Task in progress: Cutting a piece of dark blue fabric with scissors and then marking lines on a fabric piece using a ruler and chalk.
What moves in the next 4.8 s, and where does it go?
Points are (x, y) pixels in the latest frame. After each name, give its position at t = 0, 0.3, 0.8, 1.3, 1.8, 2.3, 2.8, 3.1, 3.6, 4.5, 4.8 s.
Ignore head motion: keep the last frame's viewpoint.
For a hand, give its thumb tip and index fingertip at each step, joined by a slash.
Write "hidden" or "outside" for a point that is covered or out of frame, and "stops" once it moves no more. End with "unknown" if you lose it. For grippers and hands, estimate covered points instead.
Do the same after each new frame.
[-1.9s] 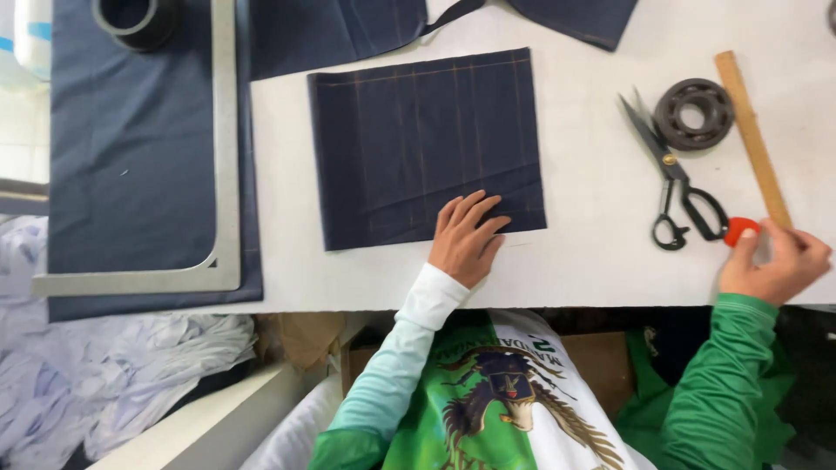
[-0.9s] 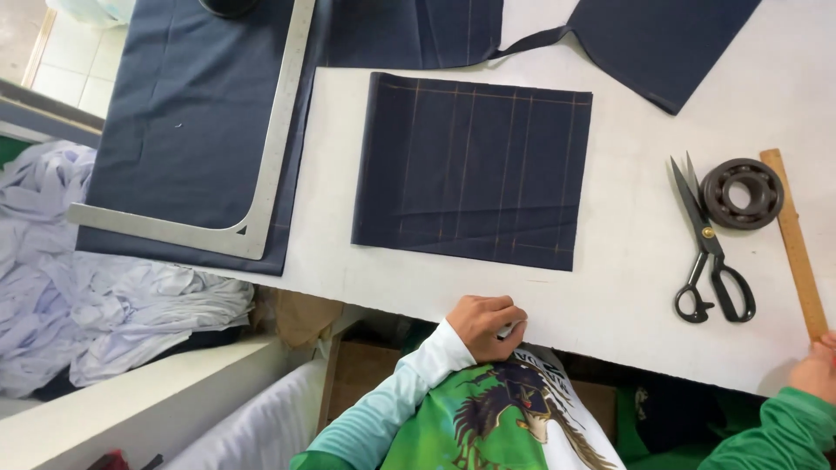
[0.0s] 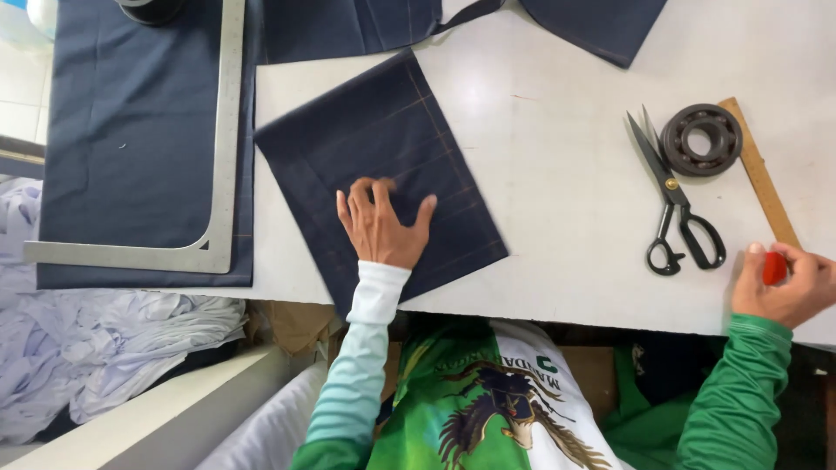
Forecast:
dark blue rectangular fabric piece with chalk lines: (380, 185) (402, 197) (427, 197) (431, 183) (429, 202) (429, 202) (429, 202) (429, 202) (429, 202) (432, 229) (430, 234)
black tailor's scissors: (674, 193) (674, 193) (674, 193) (651, 224) (600, 292) (535, 393) (510, 381) (506, 367) (492, 366) (491, 359) (485, 358)
left hand: (434, 204)/(395, 194) (433, 259)/(425, 201) (472, 253)/(465, 200) (502, 232)/(504, 176) (496, 236)/(497, 181) (494, 236)/(499, 185) (499, 254)/(505, 202) (499, 264)/(505, 209) unknown
right hand: (754, 247)/(772, 248) (747, 251)/(765, 244) (704, 252)/(716, 241) (630, 275)/(665, 243) (569, 341)/(608, 300) (540, 446)/(536, 396) (530, 433)/(506, 391) (527, 415)/(499, 374) (502, 415)/(483, 377) (509, 409)/(483, 361) (496, 400)/(477, 358)

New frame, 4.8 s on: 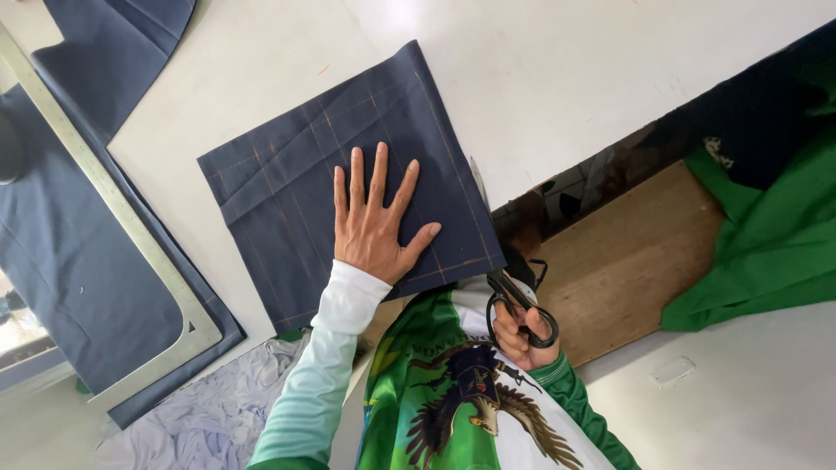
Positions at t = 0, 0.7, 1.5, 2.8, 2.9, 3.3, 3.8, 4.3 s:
dark blue rectangular fabric piece with chalk lines: (354, 193) (357, 213) (362, 224) (271, 151) (236, 159) stops
black tailor's scissors: (499, 274) (493, 258) (491, 245) hidden hidden outside stops
left hand: (444, 229)/(418, 163) (449, 260)/(430, 192) (460, 289)/(442, 222) (431, 80)/(380, 23) (410, 81)/(357, 33) (284, 281)/(281, 280) (295, 252)/(296, 259) (273, 238)/(265, 245)
right hand: (538, 307)/(497, 278) (537, 300)/(492, 272) (528, 286)/(488, 256) unknown

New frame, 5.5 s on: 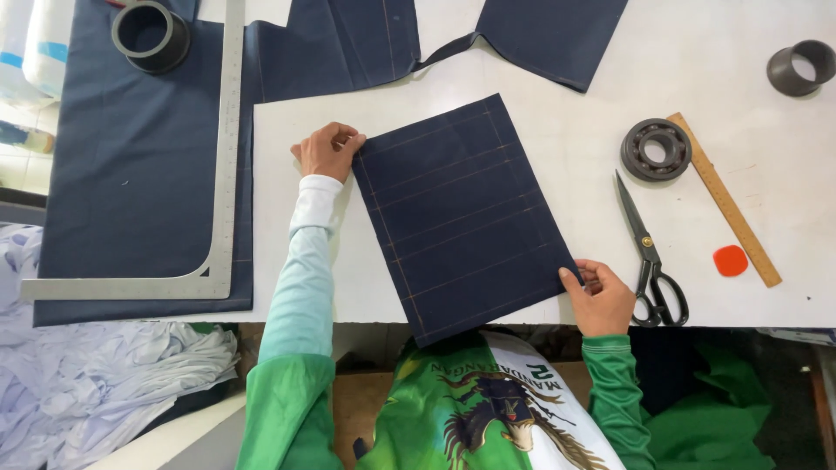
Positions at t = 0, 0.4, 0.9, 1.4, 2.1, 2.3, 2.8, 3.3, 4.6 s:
dark blue rectangular fabric piece with chalk lines: (465, 215) (462, 215) (462, 205) (452, 187) (450, 193) (449, 195) (455, 197) (449, 208) (449, 208)
left hand: (362, 140)/(354, 140) (356, 140)/(351, 134) (357, 140)/(352, 130) (357, 122)/(351, 116) (358, 117)/(352, 113) (357, 114)/(351, 111) (360, 105)/(359, 104) (353, 106)/(340, 92) (563, 316)/(569, 319)
right hand: (564, 273)/(577, 267) (574, 279)/(577, 279) (572, 284)/(577, 285) (557, 275)/(565, 282) (555, 285)/(562, 285) (551, 288)/(558, 289) (548, 284)/(557, 291) (553, 276)/(566, 298) (706, 272)/(720, 259)

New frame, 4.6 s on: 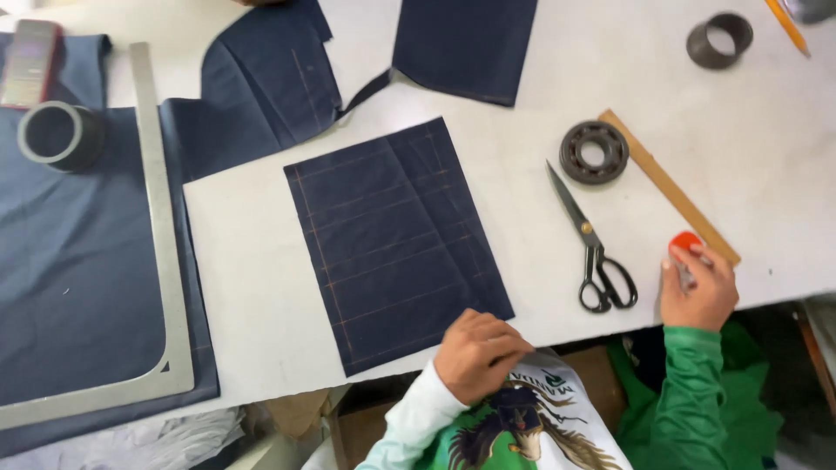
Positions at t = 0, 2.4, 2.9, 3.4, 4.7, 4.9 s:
wooden ruler: (670, 187) (675, 169) (677, 164) (714, 130) (537, 179) (512, 246)
red-orange tailor's chalk: (684, 247) (722, 222) (729, 213) (730, 206) (645, 214) (605, 271)
right hand: (667, 260)/(678, 246) (686, 214)/(713, 220) (693, 207)/(717, 207) (718, 187)/(733, 165) (600, 208)/(605, 183) (576, 257)/(572, 234)

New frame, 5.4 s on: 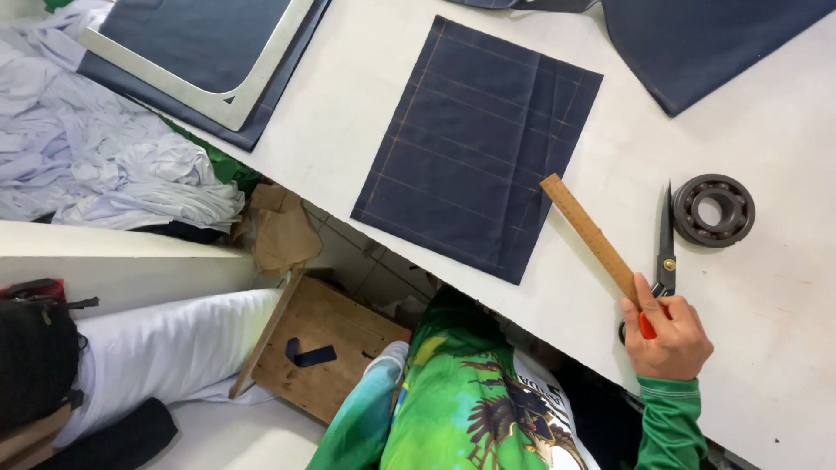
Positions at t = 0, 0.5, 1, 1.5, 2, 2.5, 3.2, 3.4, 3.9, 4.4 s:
dark blue rectangular fabric piece with chalk lines: (478, 148) (478, 148) (474, 147) (470, 148) (468, 161) (461, 160) stops
wooden ruler: (598, 247) (652, 237) (729, 259) (604, 247) (591, 269) (557, 216) (603, 281) (607, 275) (557, 187) (545, 195)
red-orange tailor's chalk: (647, 326) (669, 334) (677, 362) (564, 330) (527, 341) (507, 292) (534, 344) (542, 340) (512, 267) (545, 336)
left hand: (447, 386)/(446, 377) (393, 354)/(398, 346) (468, 168)/(508, 153) (499, 169)/(501, 119) (500, 202)/(523, 174) (535, 220)/(559, 186) (499, 147)/(504, 144) (418, 40)/(420, 41) (513, 168)/(523, 144) (530, 225)/(560, 178)
right hand: (630, 295)/(642, 275) (666, 301)/(687, 287) (687, 329)/(717, 318) (559, 312)/(588, 294) (519, 309)/(566, 309) (519, 278)/(537, 261) (535, 314)/(565, 323) (541, 311)/(571, 320) (513, 242)/(538, 239) (547, 306)/(549, 305)

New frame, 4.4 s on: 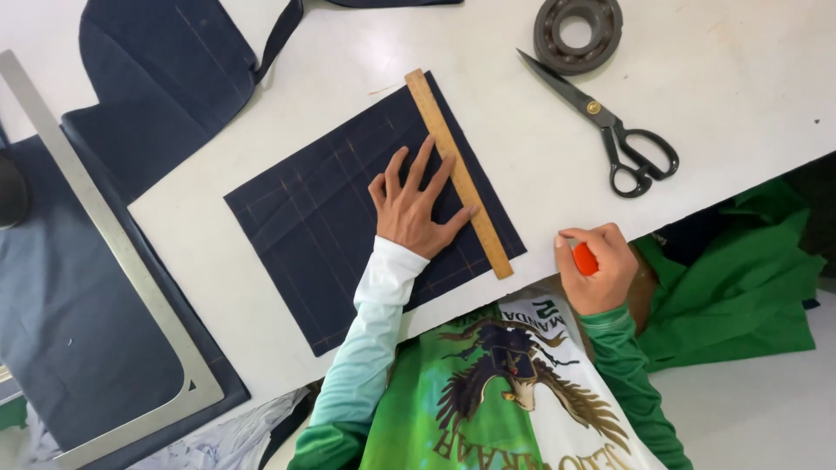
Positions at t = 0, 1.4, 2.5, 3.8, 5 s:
red-orange tailor's chalk: (584, 258) (542, 229) (525, 203) (521, 205) (520, 211)
right hand: (559, 236)/(559, 234) (527, 226)/(513, 221) (540, 199)/(527, 184) (534, 203)/(525, 186) (525, 211)/(520, 190)

